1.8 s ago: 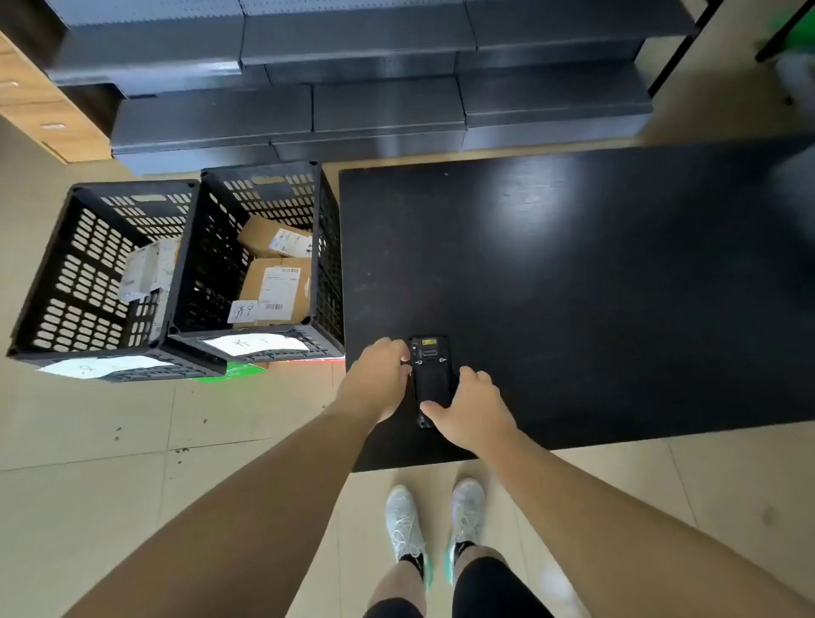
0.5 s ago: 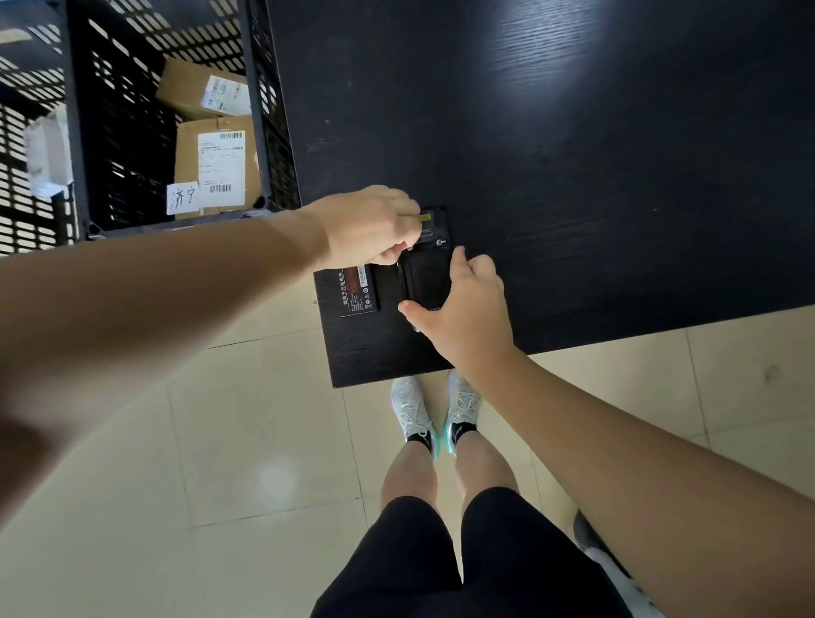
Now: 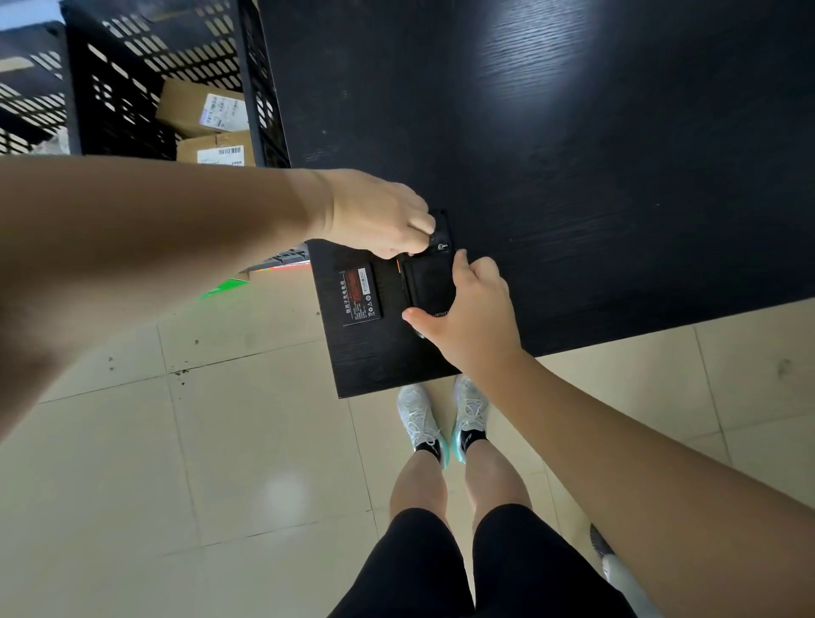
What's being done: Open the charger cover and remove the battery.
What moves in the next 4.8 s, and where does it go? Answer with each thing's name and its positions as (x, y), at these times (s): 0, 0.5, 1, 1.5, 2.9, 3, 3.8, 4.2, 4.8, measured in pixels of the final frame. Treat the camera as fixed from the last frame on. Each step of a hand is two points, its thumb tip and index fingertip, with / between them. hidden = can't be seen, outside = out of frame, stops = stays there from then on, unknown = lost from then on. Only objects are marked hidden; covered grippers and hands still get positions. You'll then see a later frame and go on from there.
right hand: (407, 306)/(465, 243) (408, 307)/(464, 245) (459, 247)/(454, 244) (454, 243)/(450, 245) unknown

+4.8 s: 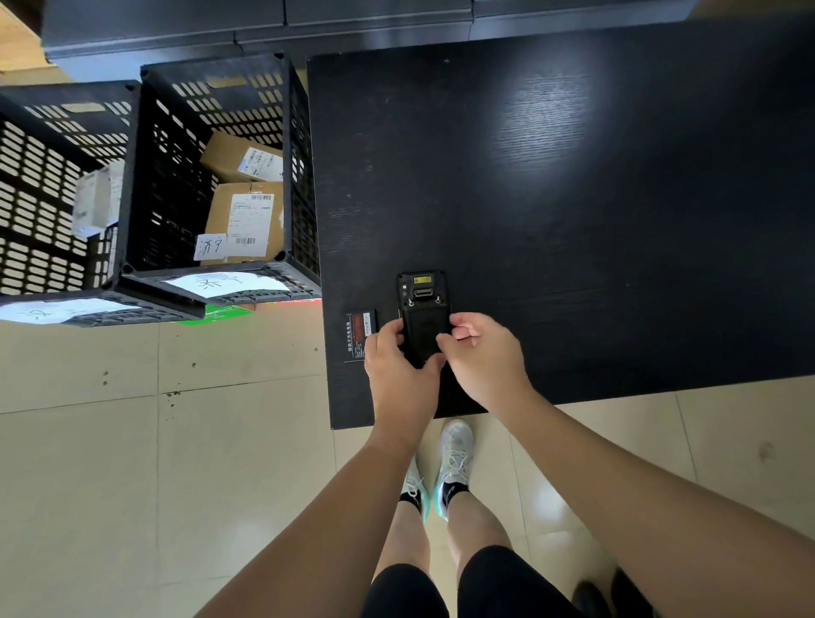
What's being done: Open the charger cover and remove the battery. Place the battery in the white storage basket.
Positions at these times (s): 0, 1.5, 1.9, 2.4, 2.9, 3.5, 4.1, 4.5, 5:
black battery cover: (427, 335) (519, 331) (519, 331) (519, 331) (519, 331) (519, 331) (519, 331) hidden hidden
black battery with red label: hidden (428, 335) (428, 335) (428, 335) (429, 334) (427, 334) (426, 332) (453, 279) outside
left hand: (440, 353)/(408, 321) (420, 355)/(409, 329) (413, 360)/(406, 331) (411, 361)/(405, 338) (415, 355)/(406, 337) (419, 350)/(409, 337) (422, 348)/(414, 340) (440, 301)/(436, 289) outside
right hand: (441, 336)/(446, 319) (448, 353)/(453, 322) (443, 354)/(449, 327) (449, 363)/(459, 332) (448, 355)/(452, 330) (443, 344)/(446, 332) (440, 338)/(445, 332) (468, 290)/(478, 280) outside

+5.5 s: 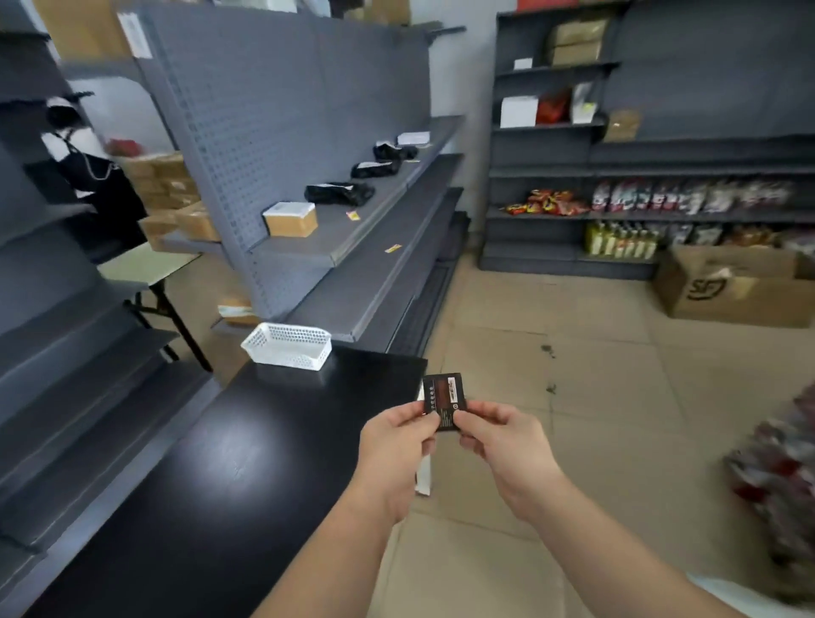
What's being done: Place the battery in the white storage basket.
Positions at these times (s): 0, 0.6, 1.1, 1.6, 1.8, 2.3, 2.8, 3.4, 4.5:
black battery with red label: (444, 400) (536, 295) (521, 241) (405, 230) (358, 248) (323, 299) (311, 337) (309, 336) (327, 287)
left hand: (439, 420)/(442, 406) (529, 304)/(530, 298) (515, 246)/(515, 242) (408, 239)/(404, 238) (363, 260)/(361, 255) (326, 307)/(319, 309) (311, 342)/(312, 341) (329, 342)/(327, 336) (287, 281)/(279, 280)
right hand: (455, 419)/(458, 409) (542, 304)/(547, 301) (526, 245)/(529, 244) (412, 237)/(410, 234) (365, 257)/(360, 254) (332, 303)/(328, 296) (317, 337)/(315, 336) (321, 340)/(320, 335) (309, 256)/(305, 261)

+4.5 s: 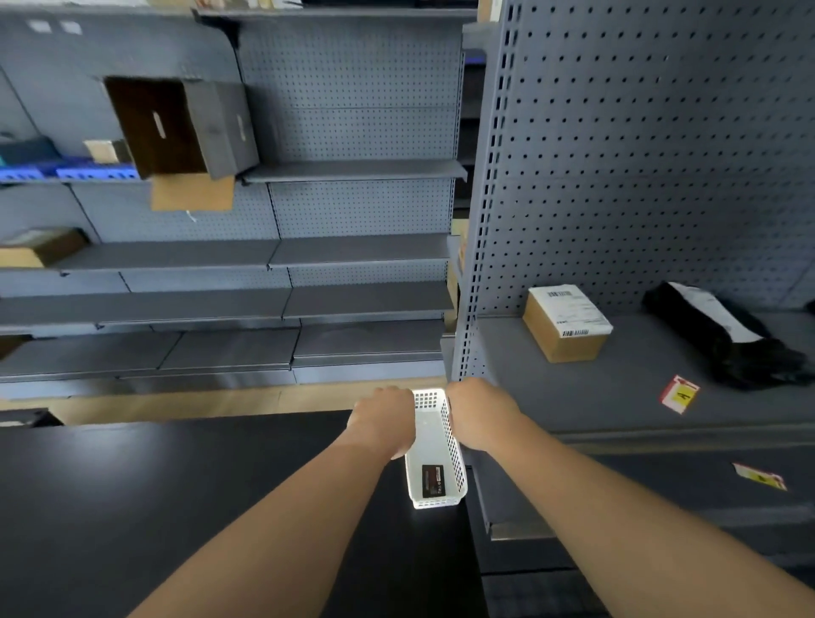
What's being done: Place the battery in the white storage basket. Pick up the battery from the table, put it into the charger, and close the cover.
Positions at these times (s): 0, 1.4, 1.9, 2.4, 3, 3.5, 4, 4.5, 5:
right hand: (465, 412)/(457, 411) outside outside outside outside outside outside outside outside

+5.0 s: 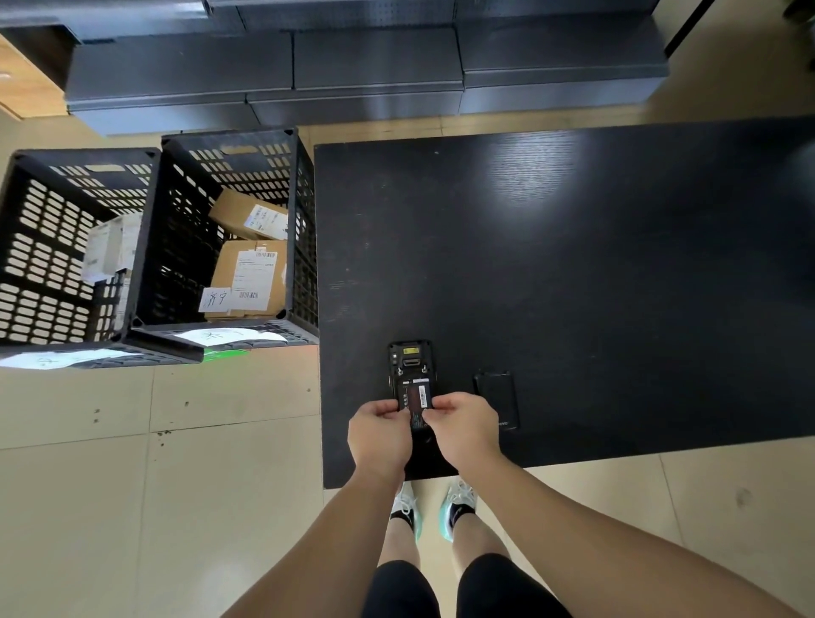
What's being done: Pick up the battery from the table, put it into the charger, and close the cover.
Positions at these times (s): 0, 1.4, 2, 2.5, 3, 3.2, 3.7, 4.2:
black battery cover: (498, 399) (498, 399) (498, 399) (500, 399) (498, 402) (500, 402) (431, 393) (414, 403)
left hand: (406, 409)/(398, 403) (404, 421)/(389, 406) (423, 419)/(420, 405) (488, 417)/(476, 400) (481, 415)/(474, 404) (490, 415)/(479, 403) (419, 408)/(412, 389) (401, 414)/(398, 399)
right hand: (427, 411)/(430, 402) (426, 420)/(439, 406) (462, 410)/(469, 399) (515, 411)/(520, 393) (514, 409)/(519, 401) (512, 411)/(521, 403) (443, 403)/(451, 387) (428, 410)/(436, 397)

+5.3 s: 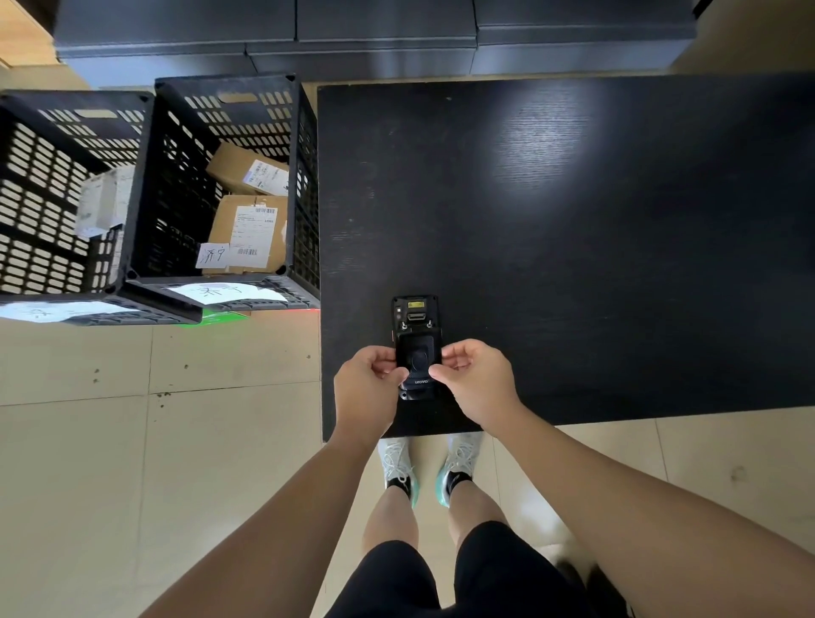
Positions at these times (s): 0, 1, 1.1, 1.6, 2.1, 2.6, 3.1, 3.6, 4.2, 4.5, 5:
left hand: (403, 370)/(400, 356) (405, 330)/(387, 326) (406, 330)/(390, 327) (405, 335)/(393, 328) (400, 315)/(400, 321) (402, 322)/(401, 321) (394, 322)/(395, 326) (396, 324)/(394, 329) (430, 356)/(398, 337) stops
right hand: (433, 369)/(441, 356) (422, 331)/(443, 323) (421, 332)/(439, 327) (421, 336)/(439, 337) (415, 338)/(439, 326) (415, 337)/(441, 324) (415, 338)/(441, 325) (415, 338)/(442, 325) (442, 322)/(442, 320) (435, 319)/(433, 319) (433, 320)/(431, 321)

